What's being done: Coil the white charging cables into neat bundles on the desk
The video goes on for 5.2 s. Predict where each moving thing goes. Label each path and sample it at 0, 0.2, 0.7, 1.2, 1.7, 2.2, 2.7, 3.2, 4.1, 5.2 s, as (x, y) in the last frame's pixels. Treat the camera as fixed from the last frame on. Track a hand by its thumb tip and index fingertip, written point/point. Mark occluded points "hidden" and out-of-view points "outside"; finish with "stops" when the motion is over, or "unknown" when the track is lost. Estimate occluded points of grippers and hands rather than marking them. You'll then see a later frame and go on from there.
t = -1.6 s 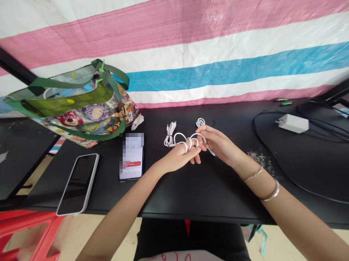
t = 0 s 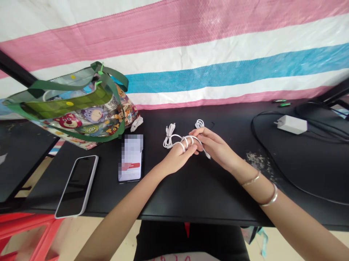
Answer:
left hand: (197, 145)/(204, 150) (198, 146)/(204, 150) (199, 147)/(205, 141) (199, 149)/(204, 136) (200, 152)/(204, 149) (201, 153)/(203, 146) (200, 153)/(202, 148) (197, 154)/(200, 143) (196, 156)/(199, 143) (195, 150)/(200, 146)
right hand: (194, 136)/(193, 137) (193, 137)/(193, 138) (192, 138)/(192, 136) (192, 138)/(193, 139) (190, 141)/(192, 142) (190, 141)/(192, 142) (190, 142)/(192, 143) (191, 143)/(192, 142) (191, 143)/(192, 143) (191, 138)/(192, 142)

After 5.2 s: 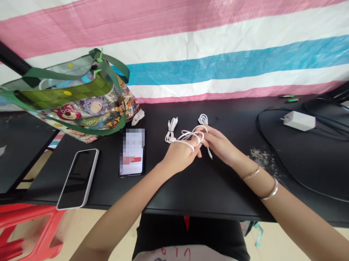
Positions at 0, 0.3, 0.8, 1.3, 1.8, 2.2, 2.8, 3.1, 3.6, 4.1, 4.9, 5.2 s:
white charging cable: (194, 136) (189, 130) (191, 134) (188, 135) (194, 142) (196, 139) (194, 142) (193, 139) (193, 136) (195, 140) (206, 137) (205, 138)
left hand: (198, 144)/(204, 140) (194, 134)/(202, 132) (197, 134)/(205, 131) (199, 129)/(205, 134) (210, 137)/(202, 149) (212, 136)/(201, 151) (199, 128)/(194, 143) (197, 125)/(190, 141) (194, 124)/(194, 140) (204, 132)/(203, 143) (190, 126)/(194, 124) (193, 129)/(195, 130)

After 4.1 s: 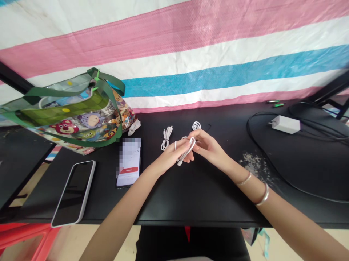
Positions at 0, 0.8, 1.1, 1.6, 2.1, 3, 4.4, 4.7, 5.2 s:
white charging cable: (187, 149) (198, 145) (197, 147) (208, 139) (205, 145) (197, 151) (202, 158) (203, 153) (207, 152)
left hand: (195, 141)/(196, 151) (182, 136)/(186, 134) (185, 138)/(188, 139) (174, 129)/(175, 130) (181, 134)/(182, 135) (186, 143)/(187, 152) (192, 145)/(194, 142) (188, 143)/(192, 142) (190, 145)/(194, 148)
right hand: (190, 145)/(189, 141) (199, 134)/(201, 136) (196, 136)/(197, 138) (211, 123)/(214, 125) (203, 130)/(204, 131) (192, 141)/(191, 142) (194, 138)/(199, 149) (203, 131)/(196, 145) (211, 126)/(198, 142)

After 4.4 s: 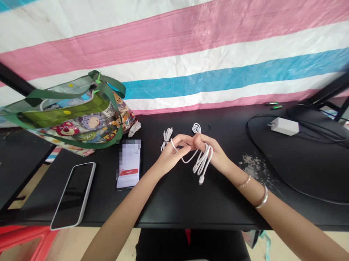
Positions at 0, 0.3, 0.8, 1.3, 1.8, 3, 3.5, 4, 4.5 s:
white charging cable: (202, 160) (203, 155) (207, 154) (204, 156) (202, 157) (201, 158) stops
left hand: (192, 147)/(194, 144) (188, 145)/(192, 144) (190, 147)/(194, 150) (191, 153)/(193, 156) (189, 155)/(188, 158) stops
right hand: (195, 140)/(199, 151) (203, 134)/(196, 147) (211, 129)/(198, 144) (199, 134)/(193, 147) (193, 139)/(192, 150) (190, 142)/(193, 153) (189, 143)/(194, 153) (189, 144)/(193, 153) (187, 145)/(193, 154)

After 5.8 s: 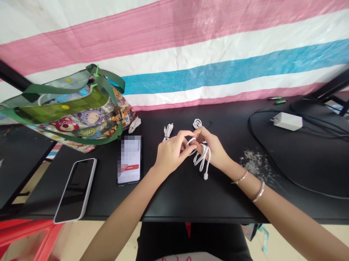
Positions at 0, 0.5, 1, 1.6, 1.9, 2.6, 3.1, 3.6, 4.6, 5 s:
left hand: (194, 143)/(192, 138) (192, 141)/(197, 138) (189, 141)/(193, 140) (191, 143)/(193, 139) (191, 143)/(191, 140) (189, 144)/(188, 142) (188, 145)/(187, 143) (188, 145)/(187, 143) (189, 144)/(187, 141) (187, 146)/(186, 145)
right hand: (188, 141)/(195, 142) (196, 137)/(196, 146) (194, 137)/(194, 146) (193, 138)/(193, 147) (190, 139)/(192, 149) (188, 140)/(191, 150) (186, 141)/(189, 151) stops

